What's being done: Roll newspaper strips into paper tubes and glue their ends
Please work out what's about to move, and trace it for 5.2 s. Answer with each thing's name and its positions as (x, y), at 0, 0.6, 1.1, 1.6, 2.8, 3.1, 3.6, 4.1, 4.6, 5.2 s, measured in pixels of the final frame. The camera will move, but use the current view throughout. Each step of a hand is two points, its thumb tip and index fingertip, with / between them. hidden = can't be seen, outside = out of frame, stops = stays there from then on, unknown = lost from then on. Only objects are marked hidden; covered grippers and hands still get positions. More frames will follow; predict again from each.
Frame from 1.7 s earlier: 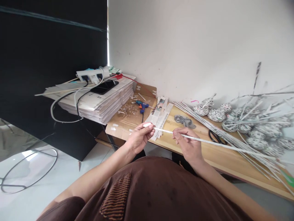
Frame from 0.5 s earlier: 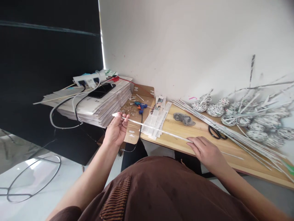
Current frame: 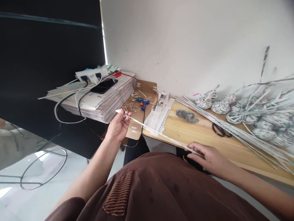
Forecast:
rolled newspaper tube: (173, 141) (176, 142) (176, 142) (174, 143) (173, 140) (174, 145) (168, 139) (164, 135) (164, 135) (178, 138)
left hand: (122, 110)/(124, 111) (125, 111)/(126, 113) (130, 113)/(130, 114) (134, 115)/(134, 116) (135, 114)/(139, 116) (135, 113)/(139, 116) (136, 114)/(140, 117) (135, 114)/(140, 118) (136, 113)/(140, 118) (122, 109)/(127, 115)
right hand: (189, 153)/(188, 154) (185, 150)/(185, 152) (182, 148)/(182, 150) (176, 146)/(175, 148) (171, 141)/(171, 146) (172, 140)/(169, 152) (164, 138)/(164, 144) (161, 137)/(160, 136) (158, 134)/(158, 138) (180, 142)/(179, 141)

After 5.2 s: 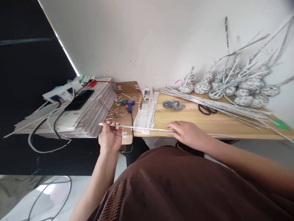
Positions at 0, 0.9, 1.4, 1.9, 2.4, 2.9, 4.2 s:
rolled newspaper tube: (165, 130) (159, 133) (163, 131) (162, 134) (160, 134) (159, 137) (155, 137)
left hand: (102, 119)/(109, 123) (97, 122)/(104, 123) (104, 123)/(110, 124) (104, 124)/(111, 125) (106, 122)/(113, 125) (110, 122)/(117, 125) (116, 121)/(122, 125)
right hand: (168, 133)/(169, 132) (180, 137)/(176, 141) (173, 133)/(171, 133) (169, 135)/(169, 144) (160, 136)/(163, 140) (157, 134)/(159, 144) (147, 134)/(149, 142)

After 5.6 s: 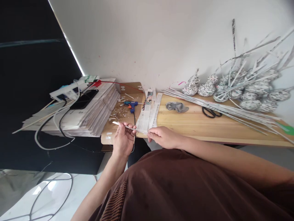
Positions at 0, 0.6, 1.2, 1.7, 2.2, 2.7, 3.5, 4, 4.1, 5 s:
rolled newspaper tube: (153, 135) (153, 135) (154, 136) (160, 133) (156, 134) (160, 137) (162, 139) (169, 135) (161, 129) (147, 128)
left hand: (121, 122)/(127, 125) (121, 122)/(127, 126) (117, 122)/(122, 125) (105, 122)/(111, 124) (104, 122)/(111, 125) (112, 121)/(117, 125) (129, 123)/(133, 127) (122, 119)/(125, 122) (117, 116)/(121, 119) (120, 112)/(124, 116)
right hand: (146, 135)/(151, 142) (145, 134)/(147, 140) (146, 135)/(149, 142) (182, 134)/(183, 146) (183, 139)/(186, 146) (179, 144)/(180, 147) (156, 140)/(160, 143) (169, 140)/(177, 143) (176, 135)/(183, 138) (176, 137)/(185, 133)

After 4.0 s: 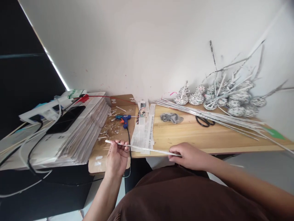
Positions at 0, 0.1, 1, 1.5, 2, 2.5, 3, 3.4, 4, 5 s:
rolled newspaper tube: (169, 153) (160, 147) (144, 146) (146, 144) (164, 150) (165, 144) (162, 146) (157, 145) (154, 145) (156, 147)
crumpled grey cloth: (172, 118) (172, 118) (172, 118) (172, 118) (166, 122) (173, 124) (171, 124) (169, 123) (170, 118) (170, 118)
left hand: (114, 140)/(118, 143) (109, 136)/(113, 139) (112, 131)/(117, 134) (111, 132)/(114, 135) (109, 135)/(112, 134) (110, 134)/(114, 132) stops
right hand: (170, 159)/(178, 162) (176, 152)/(184, 155) (176, 154)/(184, 148) (177, 153)/(181, 150) (167, 122)/(164, 123) (166, 121)/(172, 124) (166, 119)/(172, 124) (169, 116)/(167, 115) (173, 112)/(170, 111) (163, 120)/(162, 120)

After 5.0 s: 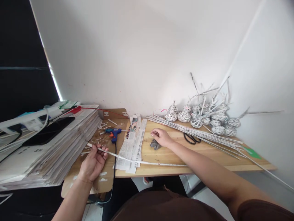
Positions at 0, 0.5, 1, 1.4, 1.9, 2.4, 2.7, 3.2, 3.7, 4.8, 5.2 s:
rolled newspaper tube: (142, 162) (143, 161) (142, 161) (142, 160) (153, 156) (150, 166) (147, 166) (147, 164) (146, 169) (159, 169) (157, 171)
crumpled grey cloth: (155, 144) (156, 143) (155, 144) (155, 135) (158, 133) stops
left hand: (96, 145)/(100, 145) (95, 145)/(99, 145) (95, 145)/(99, 145) (93, 145)/(98, 145) (90, 145)/(95, 148) (98, 148)/(104, 152) (101, 151)/(108, 155) (107, 154)/(113, 156) (106, 156)/(111, 158) (99, 159)/(105, 161) (99, 161)/(102, 163)
right hand: (152, 133)/(151, 133) (153, 140)/(152, 141) (159, 143)/(154, 142) (154, 135)/(153, 130) (147, 159)/(146, 157) (139, 161)/(141, 169) (132, 163)/(135, 167) (128, 163)/(130, 168) (129, 164)/(133, 172) (154, 167)/(156, 176) (153, 171)/(153, 175)

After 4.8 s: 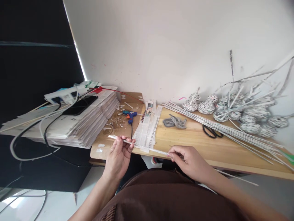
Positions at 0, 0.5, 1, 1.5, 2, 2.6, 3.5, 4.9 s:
rolled newspaper tube: (175, 156) (172, 157) (165, 155) (157, 151) (160, 149) (167, 150) (162, 155) (161, 158)
left hand: (120, 136)/(125, 139) (120, 137)/(122, 140) (116, 137)/(118, 141) unknown
right hand: (170, 153)/(171, 161) (168, 156)/(167, 160) (170, 157)/(169, 161) (180, 154)/(177, 156) (180, 156)/(176, 152) (172, 153)/(170, 152) (181, 163)/(181, 167) (187, 162)/(189, 178)

